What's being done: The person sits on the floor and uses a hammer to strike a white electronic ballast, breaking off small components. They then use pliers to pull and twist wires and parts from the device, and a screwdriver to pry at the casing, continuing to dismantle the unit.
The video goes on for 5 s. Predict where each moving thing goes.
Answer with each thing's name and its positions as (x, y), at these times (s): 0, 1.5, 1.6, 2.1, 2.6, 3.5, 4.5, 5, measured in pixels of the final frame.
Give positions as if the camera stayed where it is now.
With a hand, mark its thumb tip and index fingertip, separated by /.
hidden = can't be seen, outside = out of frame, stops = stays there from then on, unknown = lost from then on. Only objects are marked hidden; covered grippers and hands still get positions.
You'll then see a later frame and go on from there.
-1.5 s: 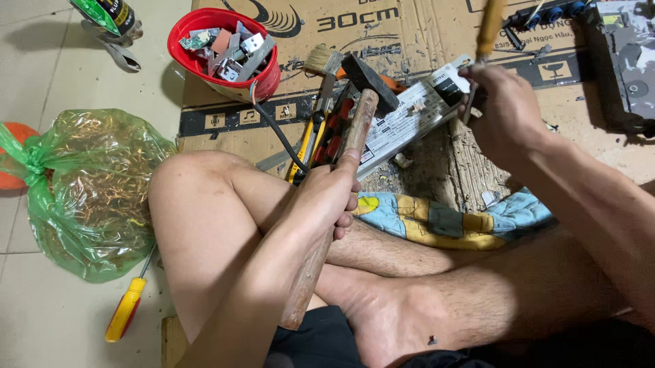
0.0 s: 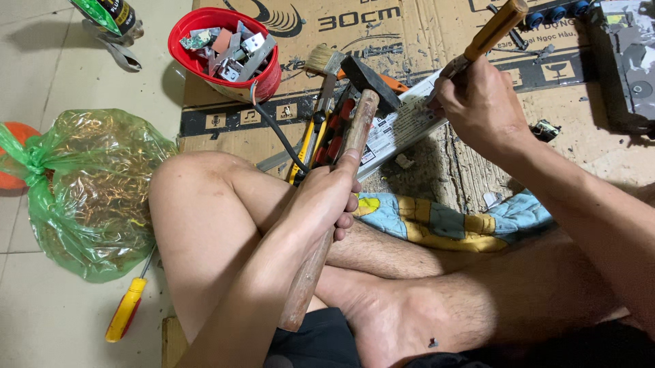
screwdriver with amber handle: (467, 58) (434, 72) (427, 78) (474, 51) (461, 47) (447, 53) (446, 59) (446, 58)
right hand: (447, 80)/(448, 92) (416, 106)/(427, 90) (414, 105)/(425, 98) (469, 65)/(460, 63) (445, 63)/(438, 72) (435, 75)/(432, 85) (430, 76)/(431, 94) (429, 79)/(445, 94)

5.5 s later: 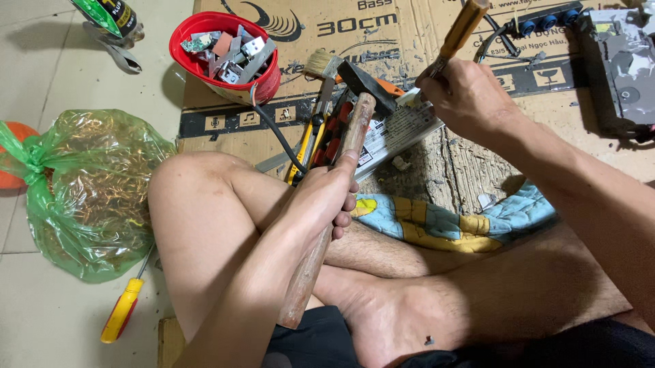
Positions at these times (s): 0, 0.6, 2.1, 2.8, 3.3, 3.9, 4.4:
wooden-handled hammer: (337, 183) (337, 183) (409, 60) (407, 89) (373, 59) (332, 110) (332, 110)
screwdriver with amber handle: (440, 63) (441, 61) (434, 65) (436, 66) (445, 71) (500, 105) (484, 112)
small yellow-taped transformer: (413, 101) (413, 101) (413, 101) (413, 101) (413, 101) (407, 121) (403, 137)
left hand: (352, 148)/(357, 187) (353, 147)/(356, 186) (414, 69)/(410, 113) (412, 107)/(382, 139) (383, 59)/(379, 106) (439, 108)/(425, 131) (404, 121)/(404, 141)
right hand: (426, 82)/(429, 95) (424, 80)/(432, 98) (428, 79)/(437, 101) (426, 89)/(434, 96) (434, 95)/(428, 104) (452, 112)/(450, 107) (451, 114)/(446, 134)

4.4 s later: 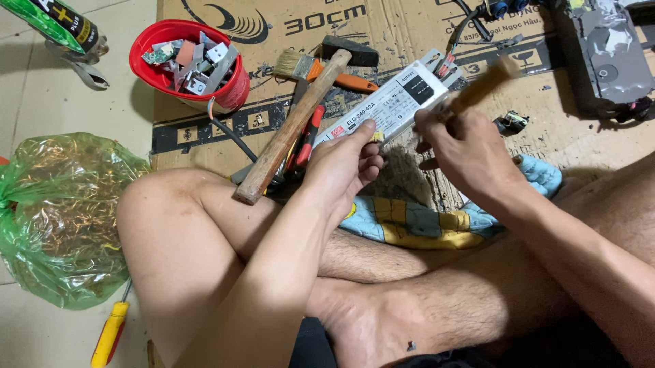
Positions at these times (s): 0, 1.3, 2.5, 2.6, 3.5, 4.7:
screwdriver with amber handle: (452, 108) (406, 115) (329, 146) (332, 146) (346, 136) (365, 132)
small yellow-taped transformer: (377, 137) (386, 141) (360, 125) (362, 127) (360, 124) (384, 124)
left hand: (373, 122)/(376, 142) (381, 136)/(387, 149) (337, 154)/(333, 151) (337, 156)/(338, 151) (337, 156)/(344, 142) (370, 142)/(375, 140)
right hand: (419, 113)/(417, 132) (401, 129)/(387, 136) (357, 138)/(382, 121) (358, 135)/(377, 124) (359, 135)/(370, 123) (380, 132)/(401, 128)

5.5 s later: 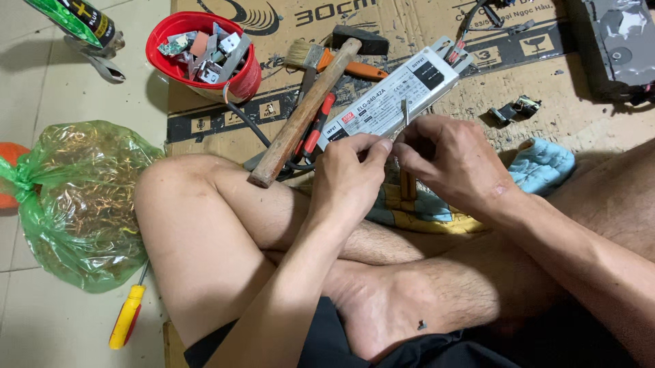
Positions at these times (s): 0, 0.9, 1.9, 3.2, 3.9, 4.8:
screwdriver with amber handle: (406, 149) (408, 149) (408, 150) (408, 149) (429, 101) (412, 71)
small yellow-taped transformer: (392, 144) (393, 138) (391, 142) (390, 140) (365, 112) (365, 114)
left hand: (385, 146)/(387, 147) (385, 132)/(388, 138) (382, 143)/(385, 139) (390, 150)/(388, 134) (359, 123)/(365, 114) (363, 120)/(363, 106)
right hand: (394, 146)/(405, 151) (398, 132)/(397, 144) (393, 136)/(391, 132) (395, 135)/(392, 131) (422, 105)/(430, 126) (389, 84)/(385, 89)

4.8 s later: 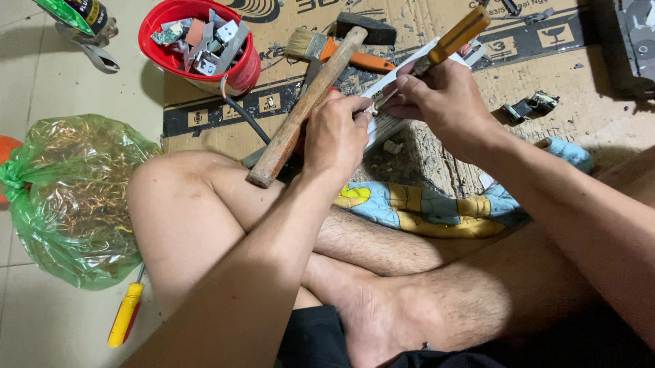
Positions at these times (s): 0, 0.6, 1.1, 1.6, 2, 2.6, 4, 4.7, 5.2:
wooden-handled hammer: (315, 95) (315, 95) (315, 95) (315, 95) (315, 95) (310, 80) (292, 124) (301, 147) (279, 109)
screwdriver with amber handle: (423, 64) (422, 68) (424, 66) (397, 66) (380, 72) (373, 73) (377, 72) (376, 74) (372, 71)
left hand: (368, 116)/(368, 101) (370, 117)/(366, 101) (369, 116)/(367, 101) (364, 116)/(370, 109) (352, 122)/(368, 116) (326, 101)/(310, 101) (317, 159)/(297, 196) (314, 204)/(302, 212) (302, 136)/(299, 158)
right hand: (397, 78)/(393, 83) (395, 80)/(388, 90) (401, 79)/(396, 87) (387, 81)/(393, 84) (376, 88)/(381, 79) (369, 95)/(377, 82) (381, 89)/(377, 80) (376, 90)/(387, 89) (376, 84)/(385, 85)

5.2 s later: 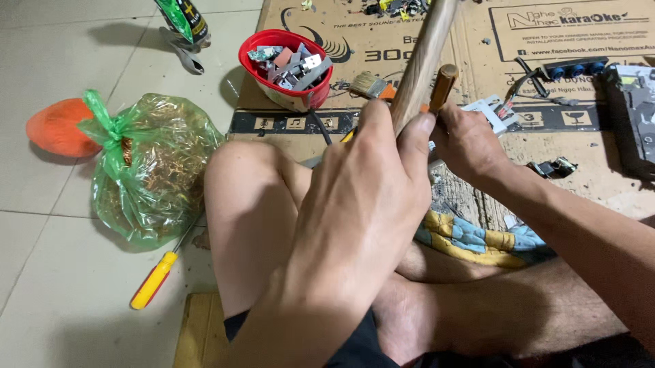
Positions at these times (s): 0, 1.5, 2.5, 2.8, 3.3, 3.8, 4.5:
wooden-handled hammer: (407, 102) (387, 135) stops
screwdriver with amber handle: (433, 110) (475, 118) hidden hidden (452, 181) stops
small yellow-taped transformer: hidden hidden (455, 148) (451, 143) (452, 146) (446, 141) (441, 124)
left hand: (427, 120)/(404, 143) (446, 138)/(444, 125) (456, 152)/(459, 145) (455, 148)/(457, 136) (456, 151)/(451, 145) (446, 146)/(441, 136) (444, 128)/(437, 122)
right hand: (433, 122)/(439, 125) (466, 135)/(472, 142) (464, 144)/(465, 154) (463, 148)/(458, 143) (463, 145)/(463, 154) (465, 143)/(458, 142) (490, 132)/(493, 130)

